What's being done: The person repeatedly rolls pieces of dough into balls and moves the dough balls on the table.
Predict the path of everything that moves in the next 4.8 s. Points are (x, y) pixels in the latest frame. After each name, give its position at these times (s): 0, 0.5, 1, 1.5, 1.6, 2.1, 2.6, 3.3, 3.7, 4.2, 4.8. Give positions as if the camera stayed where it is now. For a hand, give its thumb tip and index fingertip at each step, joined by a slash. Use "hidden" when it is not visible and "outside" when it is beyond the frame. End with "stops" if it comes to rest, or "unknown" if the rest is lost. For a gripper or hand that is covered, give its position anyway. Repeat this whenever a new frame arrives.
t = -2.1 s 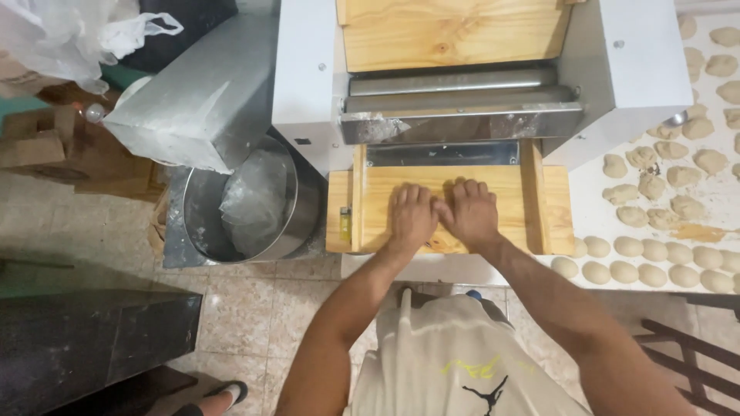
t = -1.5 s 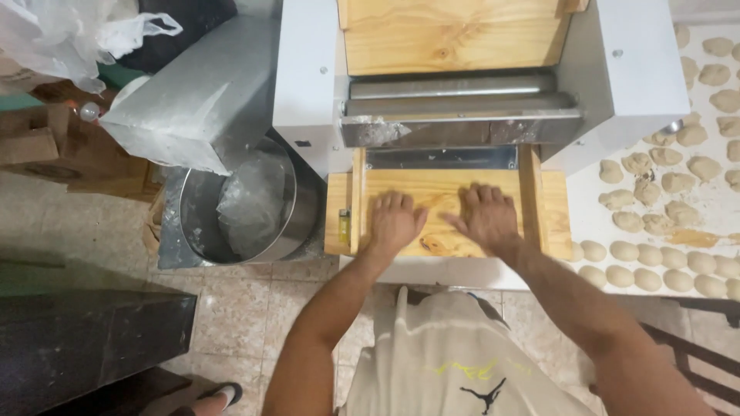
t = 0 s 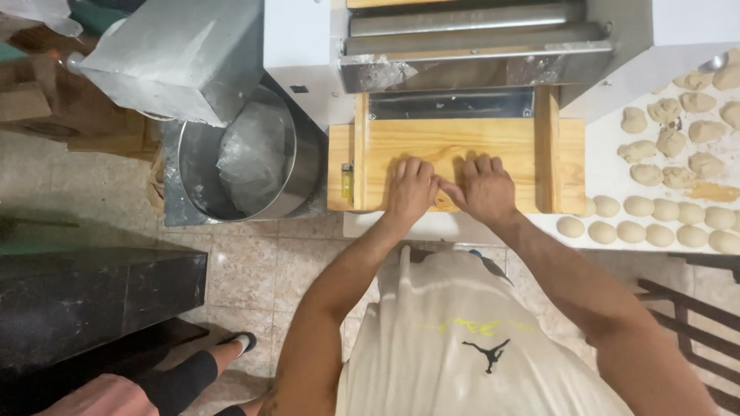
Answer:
dough ball: hidden (417, 173) (432, 178) (646, 249) (724, 241) outside outside outside hidden hidden hidden
dough ball: hidden (475, 165) (484, 179) (731, 241) outside outside outside outside hidden hidden hidden
dough ball: hidden hidden hidden hidden hidden outside outside outside (636, 226) (523, 205) (428, 187)
dough ball: hidden hidden hidden hidden hidden outside outside outside (687, 238) hidden hidden
left hand: (439, 180)/(430, 175) (439, 182)/(413, 150) (418, 192)/(429, 167) (597, 238)/(606, 247) (669, 245)/(669, 241) outside outside outside (608, 198)/(612, 233) (438, 174)/(425, 173) (440, 192)/(418, 184)
right hand: (444, 189)/(472, 173) (517, 146)/(506, 147) (470, 190)/(475, 170) (714, 239)/(693, 228) outside outside outside outside (705, 252)/(698, 255) (440, 186)/(446, 183) (448, 190)/(467, 181)

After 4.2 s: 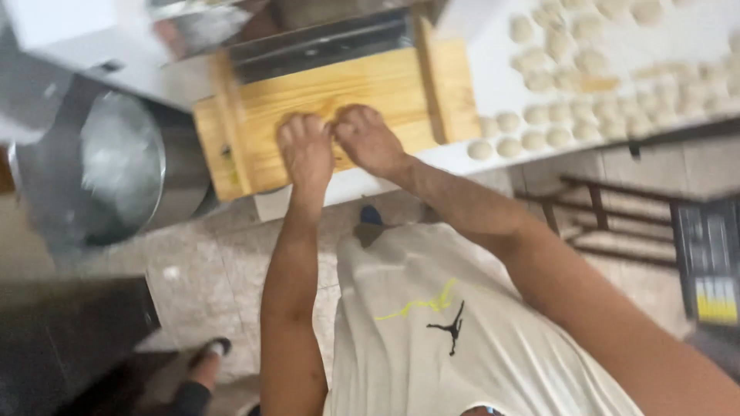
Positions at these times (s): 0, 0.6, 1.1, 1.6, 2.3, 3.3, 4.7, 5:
dough ball: (411, 143) (318, 144) hidden hidden hidden hidden hidden hidden
left hand: (331, 126)/(316, 128) (335, 145)/(310, 142) (318, 141)/(301, 141) (310, 120)/(290, 115) (327, 116)/(312, 115) (318, 115)/(292, 115) (318, 74)/(297, 71) (324, 108)/(293, 102)
right hand: (335, 139)/(341, 135) (340, 143)/(361, 128) (335, 144)/(353, 106) (331, 132)/(351, 99) (322, 125)/(343, 103) (330, 126)/(351, 97) (320, 71)/(343, 58) (346, 102)/(358, 73)

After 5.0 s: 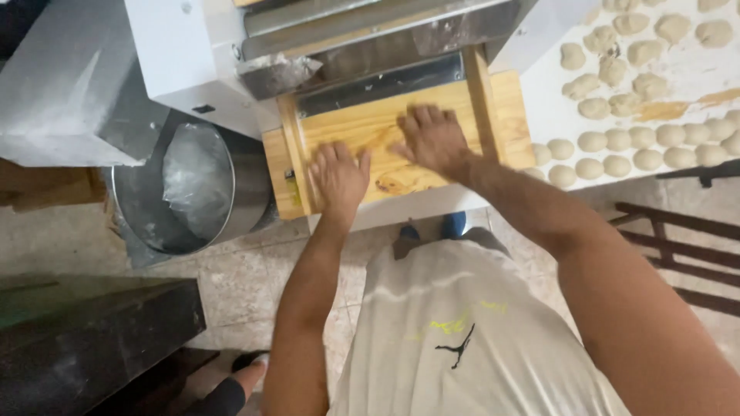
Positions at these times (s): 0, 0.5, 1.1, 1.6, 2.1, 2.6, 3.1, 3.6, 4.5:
left hand: (370, 153)/(341, 149) (367, 125)/(343, 127) (385, 157)/(369, 157) (388, 173)/(374, 176) (378, 186)/(362, 182) (368, 170)/(352, 168) (366, 134)/(341, 132) (372, 124)/(361, 130) (390, 168)/(372, 163)
right hand: (392, 148)/(402, 120) (369, 123)/(392, 109) (380, 159)/(397, 142) (381, 179)/(392, 157) (399, 176)/(419, 149) (399, 161)/(424, 135) (375, 126)/(402, 109) (369, 126)/(392, 112) (380, 174)/(401, 145)

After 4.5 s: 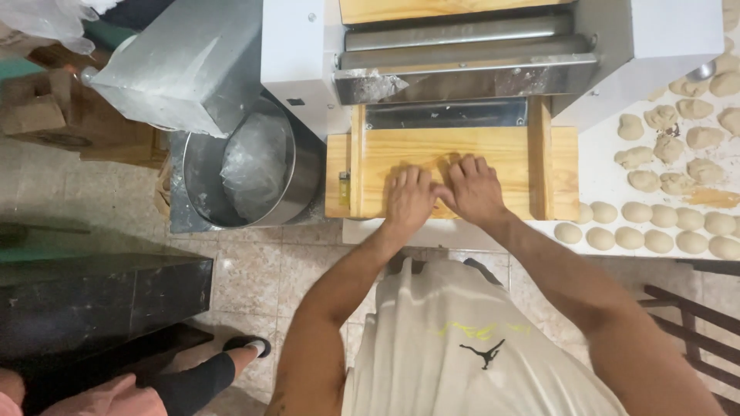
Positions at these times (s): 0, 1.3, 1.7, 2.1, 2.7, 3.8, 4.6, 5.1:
dough ball: hidden (414, 197) hidden hidden hidden (420, 193) (420, 180) (670, 255)
left hand: (440, 190)/(425, 182) (428, 201)/(414, 189) (429, 186)/(413, 176) (432, 186)/(418, 177) (433, 150)/(408, 143) (437, 191)/(419, 185) (417, 193)/(430, 164) (683, 270)/(673, 248)
right hand: (432, 193)/(457, 172) (443, 199)/(467, 179) (436, 195)/(452, 172) (433, 193)/(456, 175) (435, 155)/(467, 139) (446, 200)/(463, 182) (461, 187)/(467, 166) outside/(718, 238)

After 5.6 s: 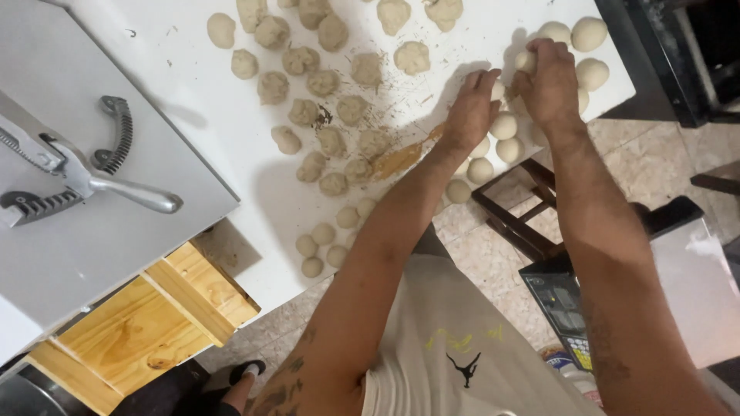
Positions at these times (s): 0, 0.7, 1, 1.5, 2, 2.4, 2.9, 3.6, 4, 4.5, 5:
dough piece: (358, 171) (356, 177) (355, 180) (149, 401) (143, 379) (139, 364) (128, 371) hidden hidden hidden hidden
dough piece: (372, 143) (405, 163) (422, 173) (188, 373) hidden hidden hidden hidden hidden hidden hidden
left hand: (495, 101)/(498, 69) (371, 183)/(363, 160) (358, 187)/(357, 172) (130, 401)/(154, 384) (145, 370)/(137, 374) (148, 358)/(130, 361) (145, 368)/(124, 372) (91, 348)/(80, 350) (117, 368)/(103, 368) (118, 362)/(109, 365) (107, 349)/(98, 351)
right hand: (523, 74)/(531, 47) (382, 155)/(372, 148) (427, 169)/(405, 159) (169, 400)/(162, 387) (159, 371)/(177, 354) (141, 375)/(153, 348) (159, 363)/(163, 340) (94, 350)/(119, 319) (134, 362)/(147, 330) (132, 351)/(151, 323) (112, 353)/(130, 323)

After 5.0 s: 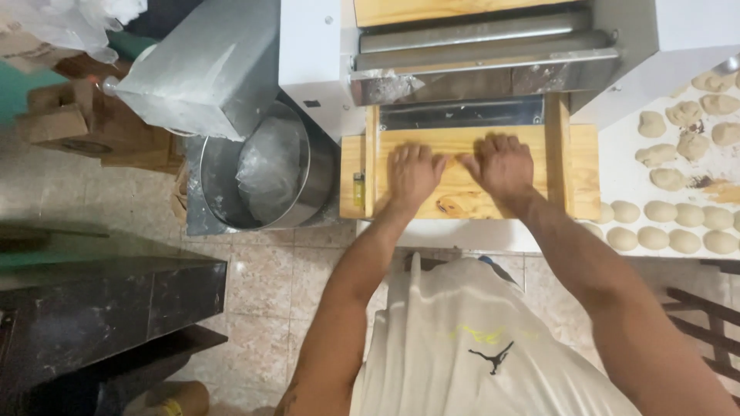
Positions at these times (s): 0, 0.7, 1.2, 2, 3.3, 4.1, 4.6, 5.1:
left hand: (448, 159)/(428, 157) (450, 177)/(433, 178) (452, 197)/(435, 183) (453, 155)/(437, 151) (451, 145)/(435, 139) (444, 145)/(421, 141) (452, 146)/(441, 144) (453, 175)/(441, 169)
right hand: (459, 162)/(482, 152) (447, 173)/(467, 164) (448, 186)/(475, 171) (448, 144)/(464, 139) (451, 139)/(467, 141) (455, 140)/(482, 132) (451, 142)/(467, 141) (453, 170)/(469, 164)

